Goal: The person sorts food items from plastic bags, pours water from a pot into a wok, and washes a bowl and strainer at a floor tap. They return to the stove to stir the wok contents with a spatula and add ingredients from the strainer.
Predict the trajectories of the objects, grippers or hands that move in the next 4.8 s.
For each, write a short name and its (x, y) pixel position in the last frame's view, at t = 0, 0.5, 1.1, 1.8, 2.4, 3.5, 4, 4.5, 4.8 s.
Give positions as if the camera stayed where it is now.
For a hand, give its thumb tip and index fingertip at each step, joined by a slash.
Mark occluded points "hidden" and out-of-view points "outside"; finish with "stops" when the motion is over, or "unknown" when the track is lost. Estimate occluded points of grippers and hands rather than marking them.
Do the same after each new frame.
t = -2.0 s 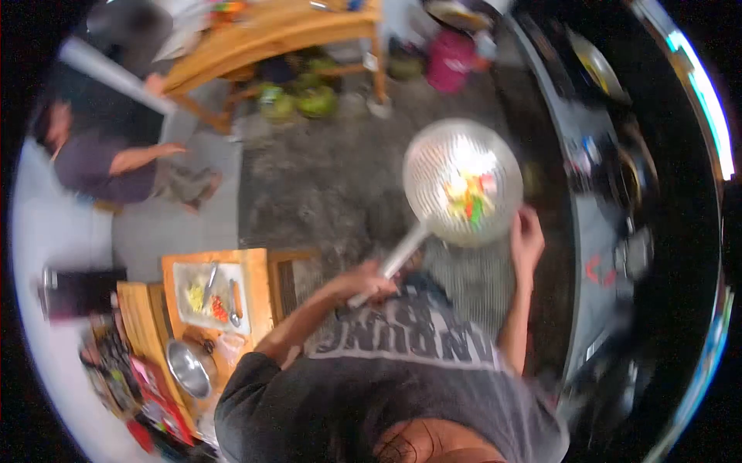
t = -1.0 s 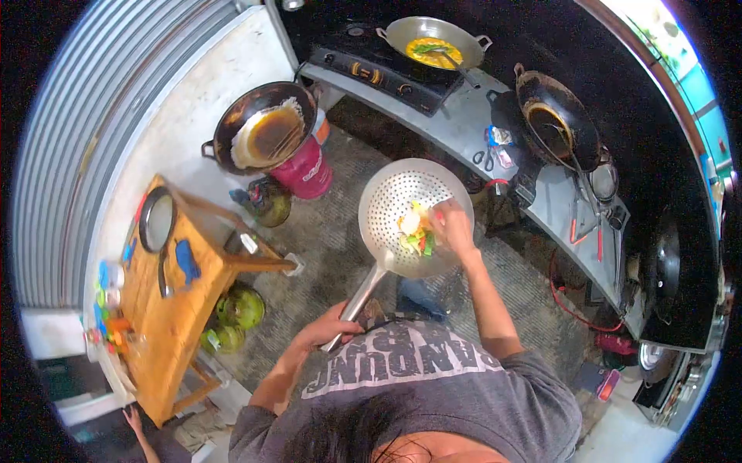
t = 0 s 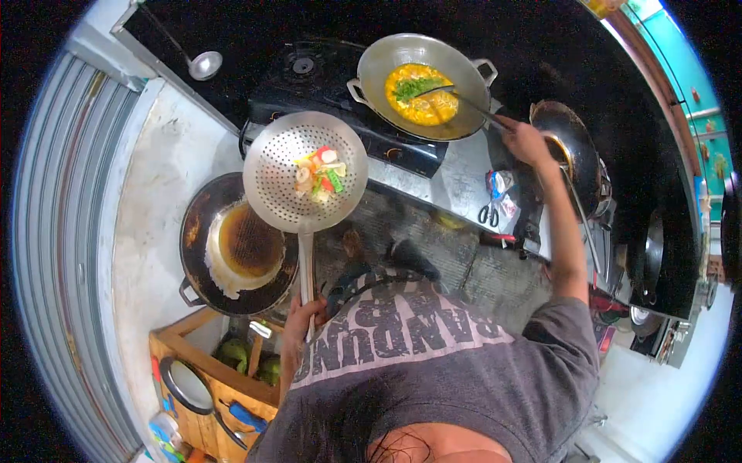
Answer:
perforated metal strainer with long handle: (306, 177) (293, 141) (303, 149) stops
long metal spatula: (461, 100) (447, 118) (439, 85) (496, 77) (454, 103) (446, 88) (451, 52) (452, 73) (486, 73)
left hand: (322, 300)/(316, 289) (315, 260)/(309, 251) (338, 263)/(332, 260) (339, 259)/(332, 253) (344, 261)/(338, 258) (343, 262)/(332, 257) (346, 263)/(336, 260) (347, 271)/(338, 265) (342, 269)/(335, 260)
right hand: (505, 133)/(500, 118) (483, 159)/(479, 142) (469, 125)/(467, 108) (523, 76)/(535, 88) (480, 111)/(483, 118) (481, 97)/(479, 93) (490, 75)/(488, 70) (498, 94)/(483, 78) (525, 92)/(520, 80)

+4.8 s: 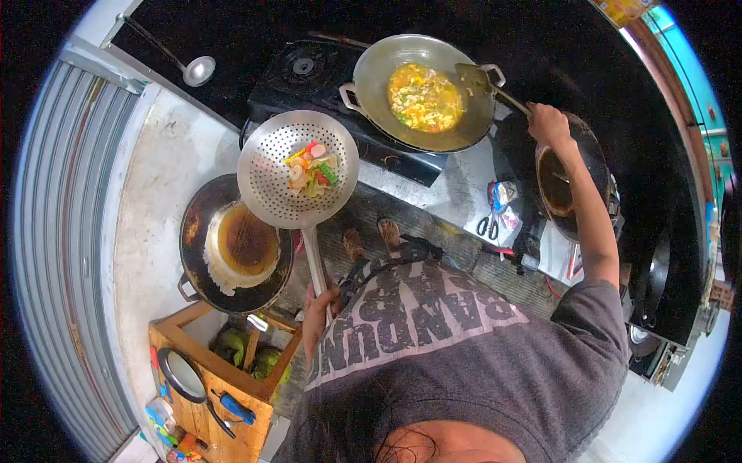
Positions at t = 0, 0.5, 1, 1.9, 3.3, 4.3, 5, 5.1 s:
long metal spatula: (495, 91) (468, 123) (461, 99) (498, 95) (454, 103) (432, 78) (466, 102) (471, 92)
right hand: (534, 117)/(530, 103) (492, 133)/(493, 139) (493, 131)/(489, 125) (532, 103)/(544, 110) (495, 120)/(497, 117) (490, 89)/(472, 75) (519, 132)/(514, 119) (523, 125)/(519, 111)

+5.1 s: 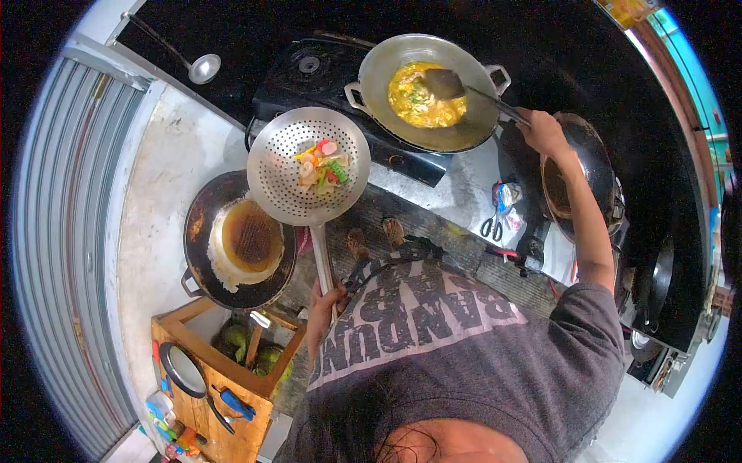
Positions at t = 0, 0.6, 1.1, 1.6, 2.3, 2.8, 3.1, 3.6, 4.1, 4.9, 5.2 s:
long metal spatula: (475, 93) (469, 103) (497, 102) (492, 92) (479, 65) (439, 76) (449, 101) (486, 130) (483, 126) (495, 118) (487, 95)
right hand: (524, 125)/(520, 111) (510, 142)/(508, 129) (527, 148)/(530, 139) (513, 139)/(516, 128) (514, 95)/(514, 85) (492, 85)/(476, 74) (523, 105)/(504, 94) (560, 148)/(539, 132) (552, 147)/(542, 135) (560, 138)/(544, 123) (544, 126)/(534, 112)

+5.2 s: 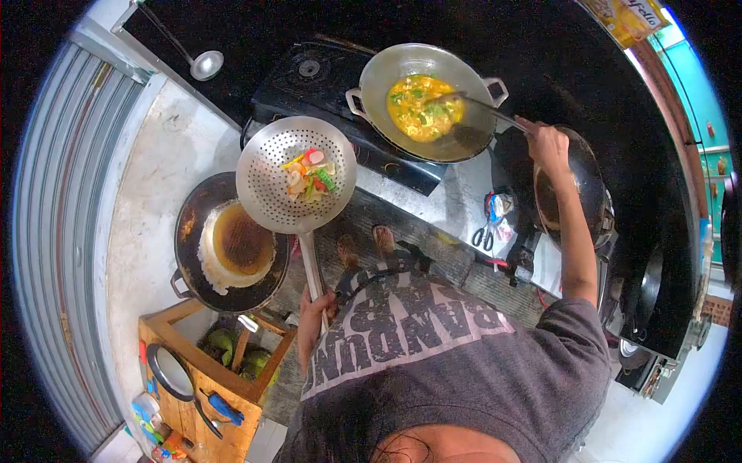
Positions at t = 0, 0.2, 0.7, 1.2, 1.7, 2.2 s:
long metal spatula: (478, 103) (478, 84) (457, 86) (472, 110) (482, 119) (467, 124)
right hand: (534, 135)/(525, 120) (523, 119)/(519, 104) (508, 113)/(506, 100) (512, 150)/(512, 138) (510, 164)/(516, 154) (493, 176)/(495, 167)

